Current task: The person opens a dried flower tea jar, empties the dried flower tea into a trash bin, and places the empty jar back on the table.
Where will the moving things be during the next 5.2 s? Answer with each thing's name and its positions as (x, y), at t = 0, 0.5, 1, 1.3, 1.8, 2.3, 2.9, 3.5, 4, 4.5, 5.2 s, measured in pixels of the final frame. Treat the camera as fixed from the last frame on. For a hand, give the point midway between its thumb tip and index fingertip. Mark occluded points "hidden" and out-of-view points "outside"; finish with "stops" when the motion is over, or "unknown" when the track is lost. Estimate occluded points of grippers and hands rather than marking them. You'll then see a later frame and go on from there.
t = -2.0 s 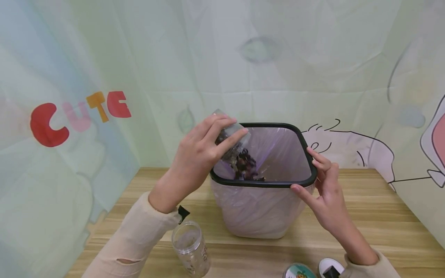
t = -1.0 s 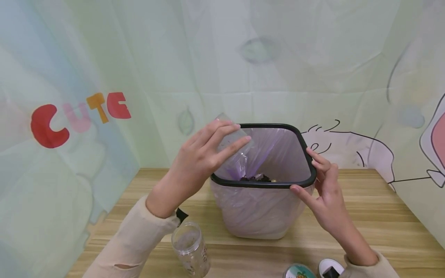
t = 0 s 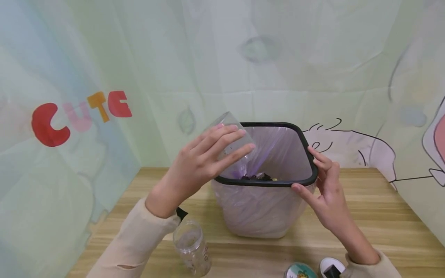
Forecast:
clear plastic tea jar: (232, 140) (236, 144) (228, 140) (221, 140) (218, 141) (215, 141) (205, 144) (196, 155) (188, 167) (186, 186) (216, 224)
left hand: (230, 145) (233, 146) (224, 137) (213, 134) (214, 140) (208, 139) (199, 140) (189, 150) (182, 162) (180, 180) (210, 219)
right hand: (293, 174) (293, 174) (293, 174) (294, 173) (294, 174) (295, 174) (297, 176) (298, 186) (300, 189) (302, 191) (304, 196)

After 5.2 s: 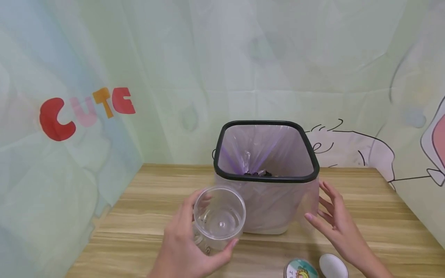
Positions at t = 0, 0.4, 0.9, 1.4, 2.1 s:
clear plastic tea jar: (220, 219) (238, 238) (251, 251) (251, 254) (250, 256)
left hand: (214, 213) (234, 233) (245, 245) (244, 247) (243, 250)
right hand: (305, 193) (304, 196) (303, 199) (303, 201) (302, 203)

